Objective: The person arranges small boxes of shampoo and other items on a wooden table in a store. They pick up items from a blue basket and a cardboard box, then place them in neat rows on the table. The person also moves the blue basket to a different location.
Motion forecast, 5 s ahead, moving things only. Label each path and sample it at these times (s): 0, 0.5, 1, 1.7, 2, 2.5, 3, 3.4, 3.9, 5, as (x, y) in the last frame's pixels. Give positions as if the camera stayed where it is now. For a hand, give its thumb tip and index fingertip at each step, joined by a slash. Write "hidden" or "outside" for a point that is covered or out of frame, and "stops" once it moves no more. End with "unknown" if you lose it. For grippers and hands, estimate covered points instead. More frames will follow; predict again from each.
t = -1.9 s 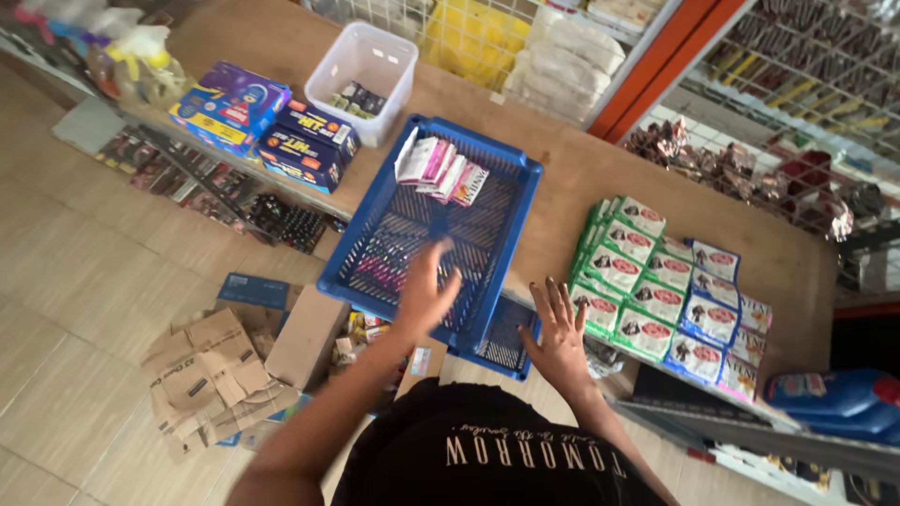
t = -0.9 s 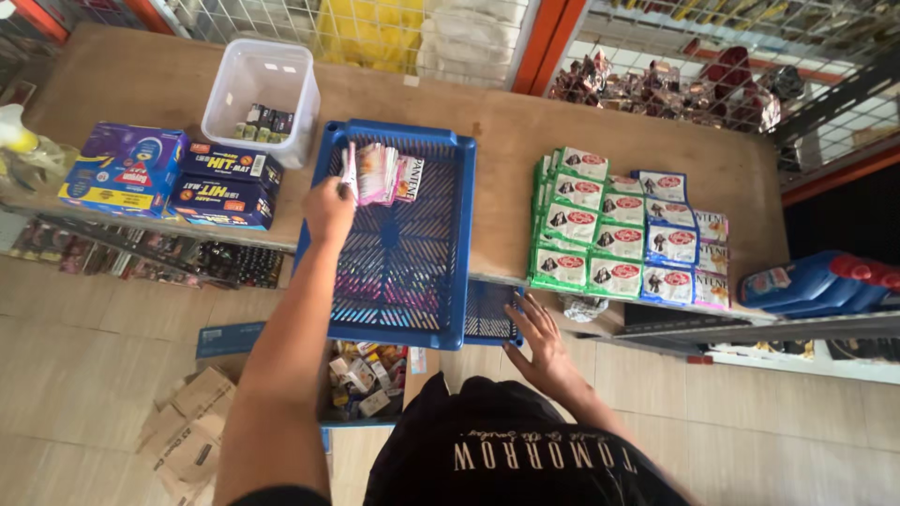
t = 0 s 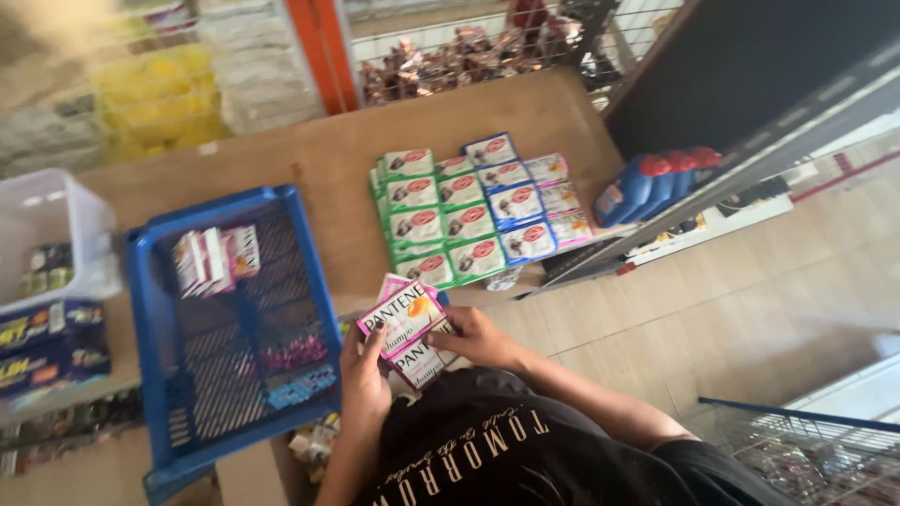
pink Pantene sachet bundle: (401, 318) (485, 277) (516, 287) (536, 292) (538, 292) (544, 295) (539, 290) (552, 285) (553, 163) (548, 156)
pink Pantene sachet strip: (426, 358) (532, 225) (557, 160) (556, 202) (558, 195) stops
left hand: (379, 328)/(381, 312) (456, 295)/(450, 277) (489, 308)/(480, 295) (514, 310)/(502, 298) (516, 308)/(506, 298) (526, 309)/(516, 298) (527, 306)/(517, 295) (546, 303)/(538, 290) (534, 314)/(529, 301) (469, 323)/(464, 311)
right hand: (426, 339)/(418, 325) (568, 225)/(562, 209) (594, 167)/(602, 138) (590, 222)/(577, 195) (595, 225)/(582, 194) (571, 241)/(566, 206) (583, 248)/(575, 208) (574, 282)/(557, 260) (561, 151)/(554, 148) (520, 213)/(510, 181)

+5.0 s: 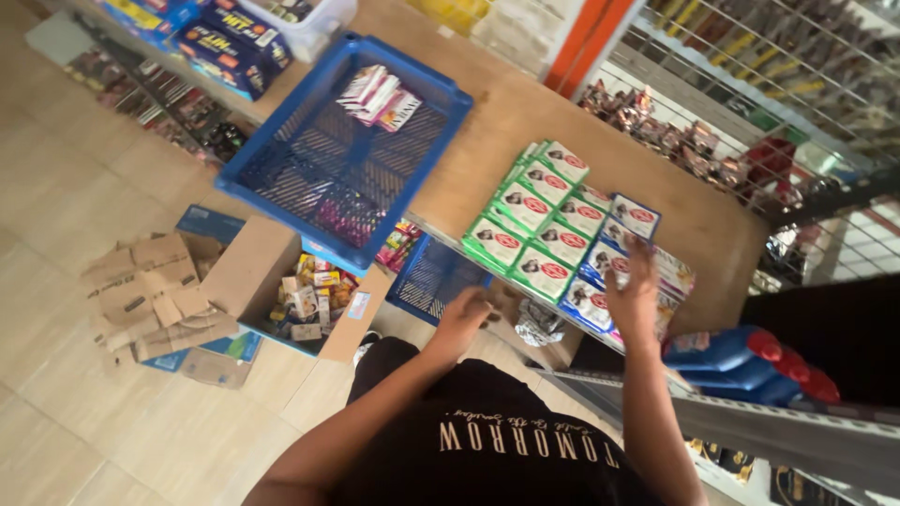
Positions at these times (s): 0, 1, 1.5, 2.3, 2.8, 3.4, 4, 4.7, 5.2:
pink Pantene sachet bundle: (378, 98) (369, 104) (360, 93) (446, 249) (560, 319) (601, 362) (593, 357) (595, 358) (605, 363)
pink Pantene sachet: hidden hidden hidden hidden hidden (672, 346) (663, 318) (670, 325) (700, 344)
left hand: (487, 305)/(493, 295) (317, 270)/(270, 225) (318, 270)/(279, 223) (439, 247)/(452, 245) (553, 307)/(559, 310) (598, 363)/(595, 339) (588, 359)/(583, 334) (590, 360)/(583, 333) (603, 365)/(592, 338)
right hand: (609, 270)/(627, 238) (363, 102)/(403, 99) (348, 91)/(387, 76) (452, 255)/(476, 213) (573, 335)/(590, 319) (672, 366)/(683, 345) (683, 317)/(686, 313) (651, 341)/(669, 303) (631, 369)/(638, 341)

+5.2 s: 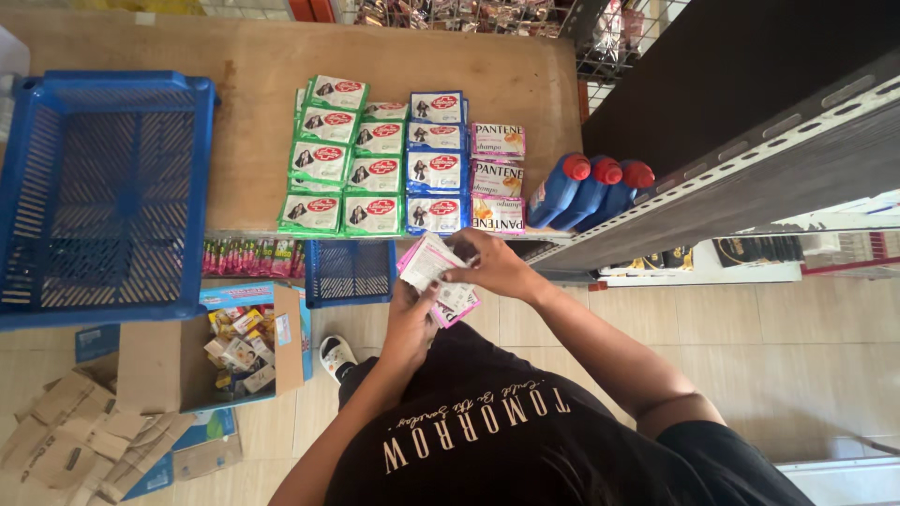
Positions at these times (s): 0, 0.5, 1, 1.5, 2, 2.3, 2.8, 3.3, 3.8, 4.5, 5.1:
pink Pantene sachet bundle: (436, 281) (431, 285) (415, 295) (423, 295) (428, 295) (440, 311) (436, 309) (419, 293) (430, 312) (399, 297) (397, 301)
pink Pantene sachet strip: (439, 270) (483, 163) (483, 170) (483, 173) (486, 183) (460, 289) (453, 298) (461, 320) (458, 280) (492, 168) (489, 170)
left hand: (433, 285)/(423, 264) (419, 284)/(416, 268) (402, 298)/(400, 278) (410, 295)/(408, 277) (417, 294)/(415, 281) (420, 291)/(429, 276) (438, 305)/(437, 282) (420, 309)/(423, 291) (410, 307)/(418, 286) (392, 297)/(385, 281) (390, 302)/(382, 286)
right hand: (445, 277)/(447, 246) (510, 162)/(499, 144) (500, 169)/(499, 163) (497, 173)/(491, 153) (503, 188)/(503, 164) (482, 281)/(478, 265) (456, 302)/(451, 265) (484, 284)/(473, 282) (456, 285)/(462, 250) (509, 179)/(512, 156) (487, 171)/(498, 153)

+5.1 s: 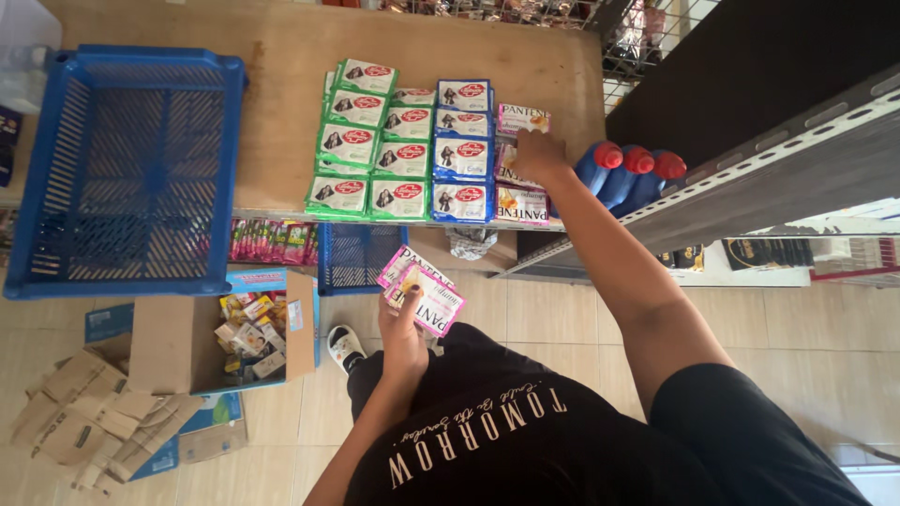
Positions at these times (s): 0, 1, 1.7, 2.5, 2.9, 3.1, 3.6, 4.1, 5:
large blue plastic basket: (129, 171) (129, 171) (129, 171) (129, 171) (129, 171) (129, 171) (129, 171) (129, 171) (97, 209)
pink Pantene sachet bundle: (420, 290) (436, 261) (416, 283) (442, 272) (502, 210) (507, 202) (531, 182) stops
pink Pantene sachet: hidden (486, 260) (508, 122) (520, 129) stops
left hand: (414, 290)/(405, 275) (431, 280)/(426, 258) (405, 295)/(403, 277) (430, 283)/(431, 261) (464, 288)/(464, 268) (462, 292)/(464, 274) (452, 292)/(450, 274) (450, 297)/(453, 280) (173, 391)/(166, 375)
right hand: (510, 163)/(522, 145) (485, 255)/(481, 234) (513, 123)/(517, 106) (468, 249)/(467, 231) (523, 219)/(516, 193) (528, 202)/(517, 184) (496, 217)/(509, 171) (501, 213)/(508, 171) (240, 231)/(253, 224)

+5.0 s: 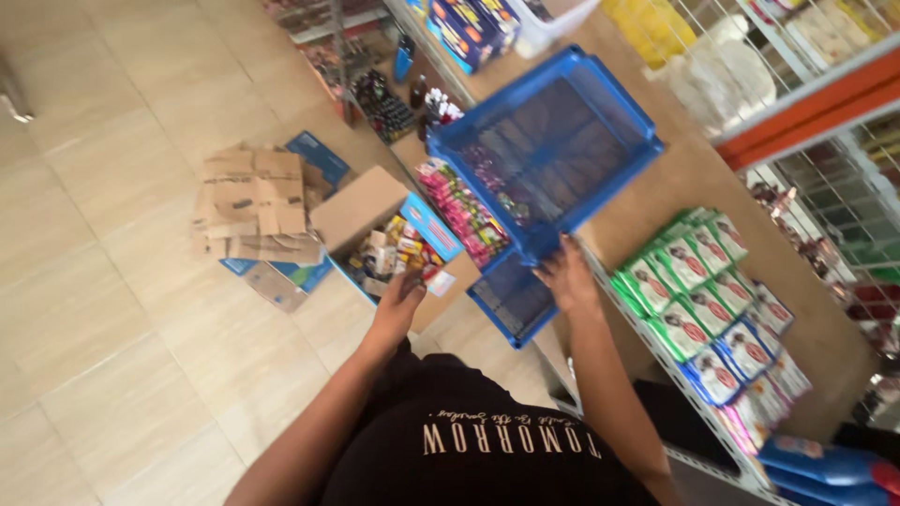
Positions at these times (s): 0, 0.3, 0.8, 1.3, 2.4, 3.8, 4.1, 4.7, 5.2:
large blue plastic basket: (546, 152) (551, 138) (522, 166) (384, 207) (49, 203) outside outside outside outside
left hand: (422, 287)/(419, 267) (398, 274)/(401, 262) (431, 265)/(412, 253) (337, 323)/(300, 333) (138, 302)/(30, 324) outside outside outside outside
right hand: (565, 237)/(559, 234) (548, 234)/(540, 233) (515, 277)/(513, 271) (460, 299)/(448, 282) (224, 169)/(219, 139) outside outside outside outside

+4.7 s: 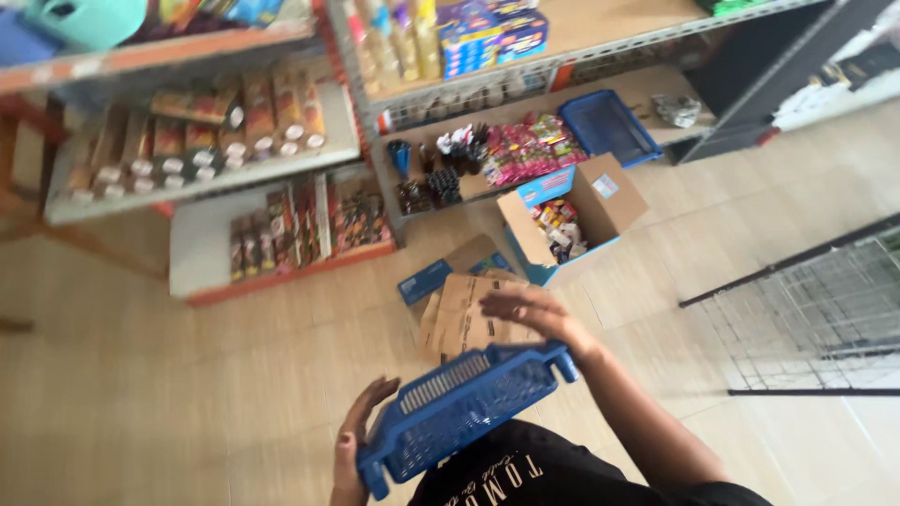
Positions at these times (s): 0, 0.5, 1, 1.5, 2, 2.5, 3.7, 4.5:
large blue plastic basket: (467, 408) (550, 401) (561, 372) (485, 348) (486, 364) (533, 304) (672, 268) (618, 210)
left hand: (341, 438)/(377, 381) (442, 352)/(479, 346) (502, 271)/(525, 287) (455, 254)/(470, 273) (454, 289)/(453, 310) (478, 240)/(486, 247) (632, 231)/(627, 224) (534, 228)/(527, 227)
right hand: (522, 315)/(490, 296) (666, 350)/(639, 319) (688, 384)/(679, 355) (566, 373)/(566, 355) (584, 376)/(581, 362) (611, 307)/(606, 298) (746, 287)/(726, 290) (671, 224)/(699, 227)

